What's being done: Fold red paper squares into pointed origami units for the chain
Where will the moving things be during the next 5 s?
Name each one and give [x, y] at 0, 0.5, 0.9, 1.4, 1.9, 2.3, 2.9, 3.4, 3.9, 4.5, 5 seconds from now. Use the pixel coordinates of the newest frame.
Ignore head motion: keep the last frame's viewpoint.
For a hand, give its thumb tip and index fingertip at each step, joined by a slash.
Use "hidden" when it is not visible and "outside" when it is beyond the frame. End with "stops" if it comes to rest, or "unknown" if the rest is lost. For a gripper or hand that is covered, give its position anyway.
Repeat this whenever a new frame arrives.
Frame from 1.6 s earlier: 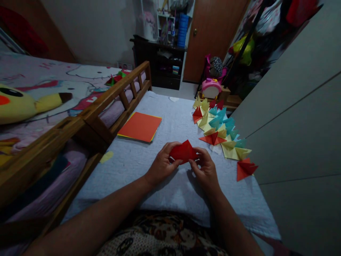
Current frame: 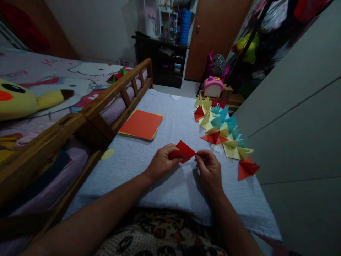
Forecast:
left hand: [183, 159]/[185, 158] [184, 164]/[188, 164] [183, 162]/[186, 162] [184, 160]/[185, 160] [184, 161]/[185, 161] [184, 162]/[186, 162] [183, 162]/[185, 159] [184, 162]/[186, 160] [184, 161]/[187, 156] [185, 161]/[188, 156] [185, 162]/[185, 160]
right hand: [196, 156]/[196, 155] [195, 157]/[195, 156] [196, 161]/[190, 157] [195, 162]/[188, 156] [194, 163]/[186, 158] [193, 162]/[187, 159] [193, 160]/[189, 156] [192, 160]/[187, 156] [192, 160]/[188, 157] [193, 161]/[188, 156] [190, 162]/[184, 159]

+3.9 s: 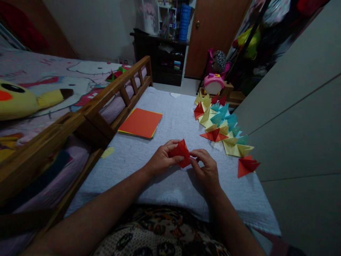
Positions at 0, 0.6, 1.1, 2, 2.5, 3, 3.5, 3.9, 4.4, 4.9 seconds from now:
left hand: [184, 158]/[187, 153] [185, 159]/[187, 154] [184, 160]/[184, 158] [184, 160]/[181, 160] [184, 159]/[182, 156] [183, 157]/[181, 154] [185, 161]/[185, 157] [186, 165]/[190, 152] [184, 159]/[184, 158] [182, 155]/[181, 155]
right hand: [191, 158]/[188, 155] [192, 158]/[187, 153] [189, 160]/[184, 157] [187, 162]/[183, 161] [186, 162]/[185, 162] [187, 161]/[186, 160] [189, 161]/[185, 159] [187, 163]/[181, 161] [186, 163]/[181, 164] [187, 160]/[189, 159]

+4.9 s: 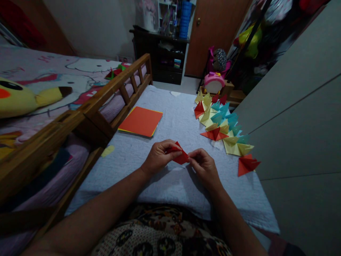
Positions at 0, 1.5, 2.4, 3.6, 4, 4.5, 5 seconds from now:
red folded origami paper: [180, 154] [178, 156] [180, 165] [179, 144] [180, 132] [182, 135] [183, 133]
left hand: [182, 153]/[182, 154] [185, 156]/[183, 154] [185, 152]/[183, 156] [182, 142]/[187, 135] [182, 134]/[182, 132] [180, 142]/[177, 123] [179, 142]/[181, 137]
right hand: [188, 159]/[189, 158] [185, 161]/[185, 164] [183, 159]/[182, 162] [184, 144]/[183, 141] [189, 138]/[189, 135] [189, 141]/[190, 135] [192, 140]/[192, 140]

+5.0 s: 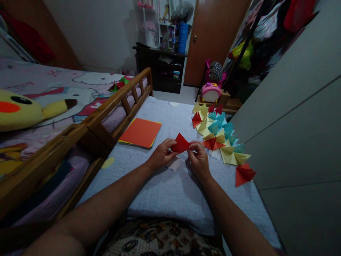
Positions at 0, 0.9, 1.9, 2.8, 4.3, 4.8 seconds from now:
left hand: [177, 153]/[179, 148] [178, 151]/[183, 149] [180, 154]/[185, 153] [177, 156]/[178, 148] [182, 154]/[180, 154] [181, 154]/[181, 155]
right hand: [189, 150]/[189, 150] [189, 148]/[189, 146] [187, 151]/[187, 150] [185, 155]/[178, 150] [185, 155]/[183, 155] [183, 155]/[181, 156]

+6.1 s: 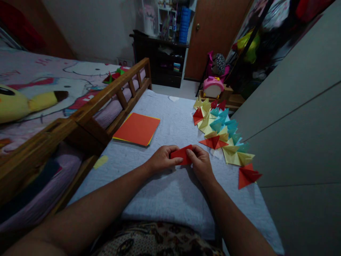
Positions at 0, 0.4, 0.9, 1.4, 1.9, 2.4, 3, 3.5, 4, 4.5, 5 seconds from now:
red folded origami paper: [182, 155] [182, 153] [184, 157] [179, 144] [180, 145] [180, 144] [179, 144] [176, 147] stops
left hand: [183, 161]/[182, 156] [184, 162]/[179, 161] [184, 164]/[180, 163] [181, 152]/[177, 139] [180, 151]/[182, 152] [182, 151]/[182, 151] [180, 151]/[183, 151] [181, 155]/[180, 151] [180, 155]/[180, 153] [182, 155]/[180, 153] [181, 156]/[179, 158]
right hand: [186, 150]/[185, 153] [182, 154]/[181, 155] [195, 147]/[194, 152] [189, 151]/[188, 148] [190, 151]/[189, 150] [190, 149]/[190, 148] [190, 152]/[187, 147] [186, 155]/[179, 151] [186, 160]/[180, 152] [185, 155]/[182, 152] [183, 157]/[181, 154]

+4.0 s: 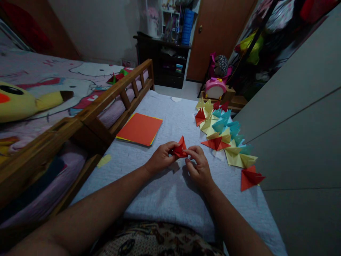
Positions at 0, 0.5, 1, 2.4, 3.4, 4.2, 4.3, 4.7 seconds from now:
red folded origami paper: [180, 149] [180, 148] [181, 150] [183, 161] [183, 163] [182, 154] [182, 157] [186, 163]
left hand: [182, 156]/[182, 154] [184, 155]/[182, 154] [183, 157]/[181, 159] [183, 171]/[186, 152] [185, 166]/[179, 168] [186, 164]/[182, 165] [185, 166]/[181, 167] [184, 172]/[179, 173]
right hand: [188, 161]/[182, 153] [187, 156]/[184, 153] [185, 157]/[183, 155] [189, 153]/[190, 157] [186, 153]/[187, 159] [184, 155]/[184, 160] [185, 155]/[185, 160] [197, 147]/[196, 154]

